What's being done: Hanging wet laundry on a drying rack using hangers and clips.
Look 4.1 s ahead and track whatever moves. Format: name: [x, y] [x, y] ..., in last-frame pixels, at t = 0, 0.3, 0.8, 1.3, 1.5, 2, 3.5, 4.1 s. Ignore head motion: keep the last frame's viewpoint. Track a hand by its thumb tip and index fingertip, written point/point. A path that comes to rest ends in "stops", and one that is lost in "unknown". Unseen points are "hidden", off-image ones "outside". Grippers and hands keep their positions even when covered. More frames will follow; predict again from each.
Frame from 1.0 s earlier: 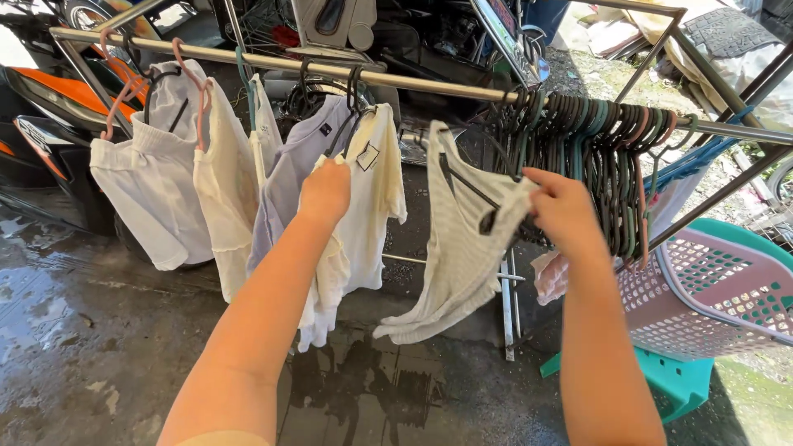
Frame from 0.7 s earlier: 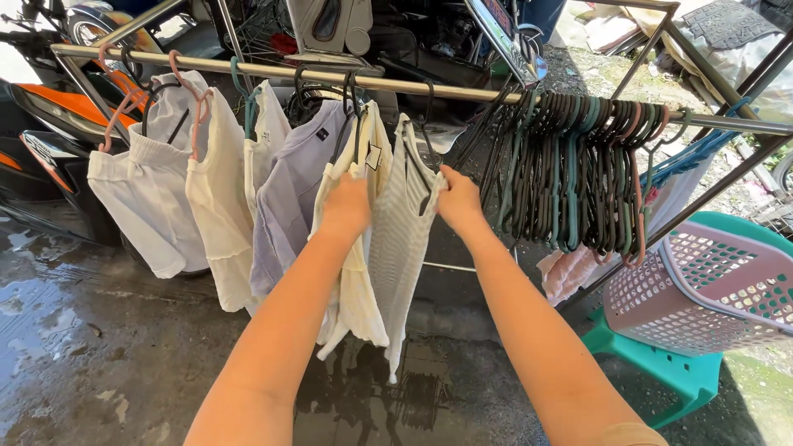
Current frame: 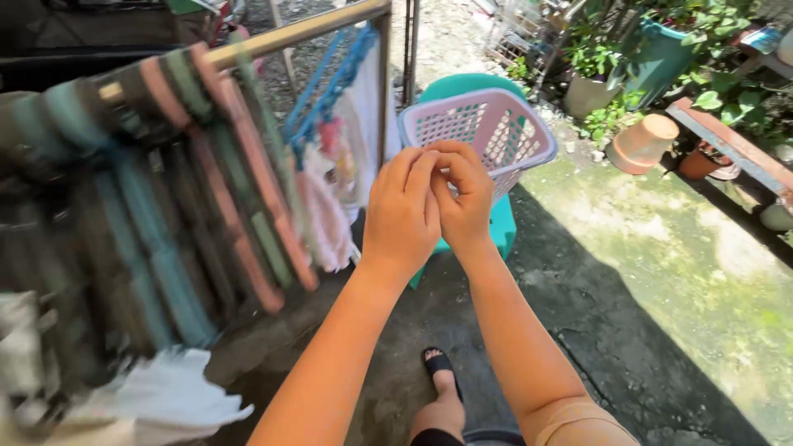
white text-print shirt: hidden [492, 130] [451, 190] [449, 193] [475, 161] [550, 42] outside outside
left hand: [430, 189]/[432, 158] [483, 128]/[483, 116] [450, 193]/[449, 189] [452, 187]/[450, 188] [499, 136]/[494, 137] [511, 14]/[513, 4] unknown
right hand: [431, 168]/[427, 161] [516, 118]/[512, 109] [520, 135]/[519, 134] [514, 135]/[512, 134] [510, 136]/[514, 119] outside unknown

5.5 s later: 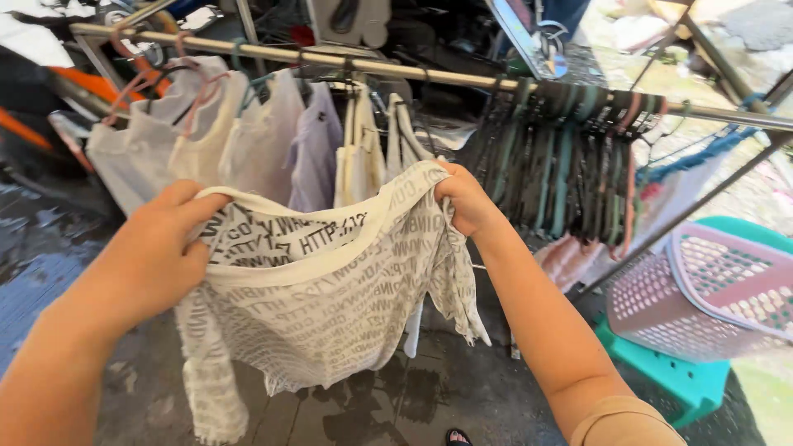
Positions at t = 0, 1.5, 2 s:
white text-print shirt: [328, 291] [348, 280] [305, 275]
black plastic hanger: hidden [494, 152] [372, 253]
left hand: [195, 242]/[231, 196] [317, 190]/[338, 165] [261, 213]/[291, 181]
right hand: [436, 197]/[413, 175] [512, 170]/[529, 146] [388, 254]/[359, 217]

